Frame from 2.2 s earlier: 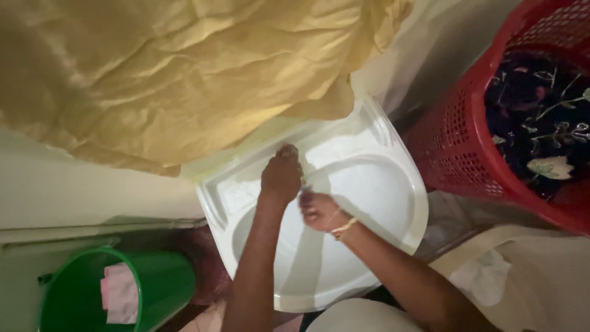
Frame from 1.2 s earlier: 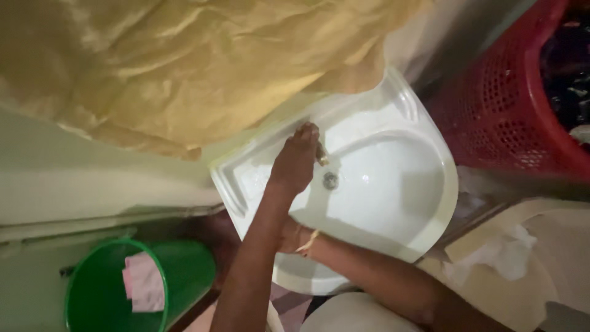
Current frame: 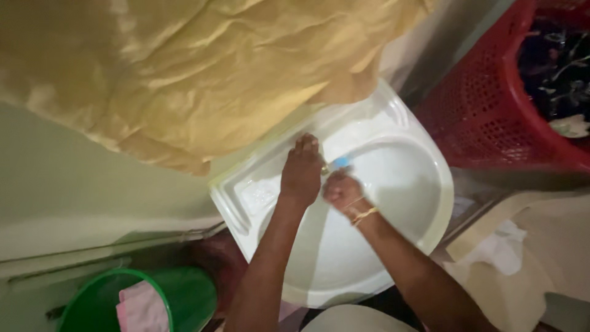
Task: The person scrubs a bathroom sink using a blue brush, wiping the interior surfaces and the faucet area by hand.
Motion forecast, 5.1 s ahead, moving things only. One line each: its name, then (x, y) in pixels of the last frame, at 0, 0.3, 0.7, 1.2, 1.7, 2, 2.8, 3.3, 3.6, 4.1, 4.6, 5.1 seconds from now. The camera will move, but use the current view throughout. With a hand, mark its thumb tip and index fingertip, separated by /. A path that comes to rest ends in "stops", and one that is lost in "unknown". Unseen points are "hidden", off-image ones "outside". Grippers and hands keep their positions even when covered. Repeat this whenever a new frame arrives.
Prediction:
blue scrub brush: (342, 165) (337, 160) (401, 145) (387, 154) (345, 147) (332, 135) (345, 123) (346, 142) (350, 138) (353, 162) (348, 159) (359, 138)
right hand: (329, 178)/(335, 182) (340, 170)/(342, 173) (401, 144)/(409, 154) (393, 163)/(394, 166) (366, 148)/(363, 149) (345, 141)/(344, 143) (360, 127)/(360, 130) (365, 143)/(366, 145) (368, 142)/(370, 144) (358, 167)/(365, 167) (355, 161)/(360, 164) (372, 152)/(374, 156)

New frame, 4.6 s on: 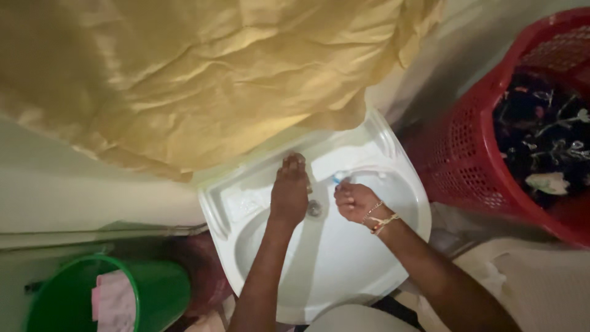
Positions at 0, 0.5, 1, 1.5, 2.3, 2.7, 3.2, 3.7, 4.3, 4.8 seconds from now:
blue scrub brush: (337, 183) (351, 164) (325, 188) (302, 184) (262, 177) (290, 194) (272, 213) (295, 183) (278, 172) (273, 173)
left hand: (304, 186)/(300, 159) (304, 185)/(301, 158) (295, 179)/(303, 158) (298, 181)/(303, 161) (327, 168)/(325, 166) (266, 224)/(269, 228) (276, 223)/(281, 227) (299, 202)/(301, 203) (278, 188)/(278, 188) (274, 193)/(276, 194)
right hand: (344, 185)/(348, 189) (361, 179)/(362, 183) (334, 201)/(336, 206) (264, 241)/(266, 242) (279, 192)/(282, 193) (298, 205)/(305, 210) (301, 193)/(299, 184) (300, 177)/(293, 156) (299, 176)/(289, 155) (301, 187)/(285, 156)

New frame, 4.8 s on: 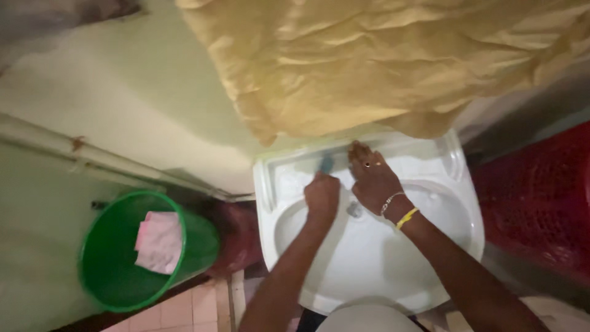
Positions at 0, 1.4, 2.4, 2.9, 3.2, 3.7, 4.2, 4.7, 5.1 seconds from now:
blue scrub brush: (325, 167) (300, 164) (267, 162) (278, 183) (273, 206) (271, 203) (276, 179) (287, 197) (294, 180)
left hand: (321, 187)/(322, 188) (290, 177)/(289, 170) (259, 180)/(261, 183) (267, 182)/(267, 185) (274, 216)/(273, 218) (272, 219)/(268, 221) (280, 195)/(280, 200) (285, 221)/(280, 209) (286, 206)/(284, 182)
right hand: (359, 187)/(352, 152) (356, 186)/(351, 153) (354, 190)/(350, 153) stops

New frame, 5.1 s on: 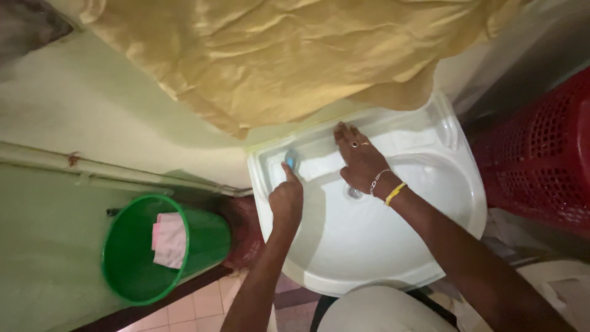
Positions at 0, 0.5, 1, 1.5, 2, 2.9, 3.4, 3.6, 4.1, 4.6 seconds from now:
blue scrub brush: (290, 162) (309, 172) (297, 158) (302, 195) (285, 210) (290, 206) (292, 204) (288, 205) (296, 209) (326, 186)
left hand: (286, 188)/(281, 166) (310, 187)/(296, 172) (293, 176)/(287, 161) (304, 206)/(312, 208) (289, 217)/(289, 208) (288, 223)/(294, 214) (297, 212)/(298, 211) (295, 211)/(294, 215) (299, 210)/(297, 214) (328, 193)/(330, 194)

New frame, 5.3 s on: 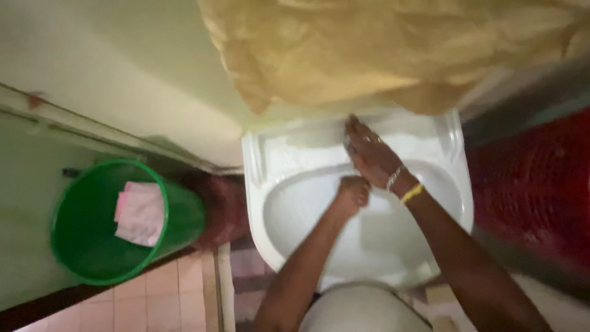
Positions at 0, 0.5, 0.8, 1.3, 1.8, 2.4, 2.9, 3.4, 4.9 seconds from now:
blue scrub brush: (314, 179) (316, 179) (305, 179) (306, 167) (304, 147) (311, 142) (272, 146) (292, 183) (287, 200)
left hand: (365, 179)/(365, 182) (311, 188)/(314, 188) (304, 190)/(305, 197) (299, 191)/(296, 175) (301, 165)/(298, 153) (306, 161)/(301, 142) (274, 168)/(271, 158) (288, 190)/(293, 196) (286, 214)/(285, 212)

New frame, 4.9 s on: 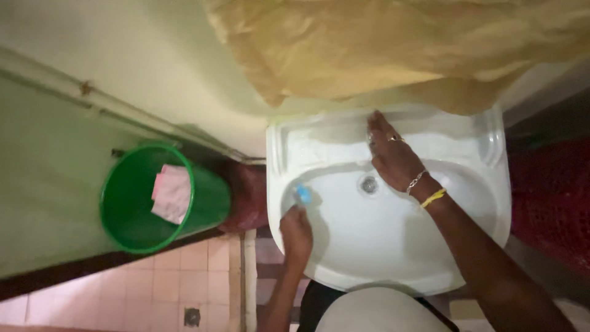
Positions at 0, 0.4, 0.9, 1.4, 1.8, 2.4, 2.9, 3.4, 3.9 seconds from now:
blue scrub brush: (302, 196) (280, 193) (286, 163) (309, 243) (338, 259) (291, 188) (364, 176) (370, 172) (372, 186)
left hand: (300, 210)/(301, 209) (282, 209)/(278, 207) (283, 179)/(281, 178) (298, 259)/(298, 262) (330, 252)/(327, 250) (288, 198)/(293, 201) (358, 184)/(359, 186) (364, 183)/(366, 185) (364, 191)/(369, 208)
right hand: (375, 152)/(370, 114) (376, 157)/(370, 118) (373, 159)/(368, 120) (373, 159)/(366, 120) (378, 162)/(371, 124) (377, 159)/(368, 123) (374, 157)/(367, 125) (377, 154)/(373, 125) (364, 198)/(353, 196)

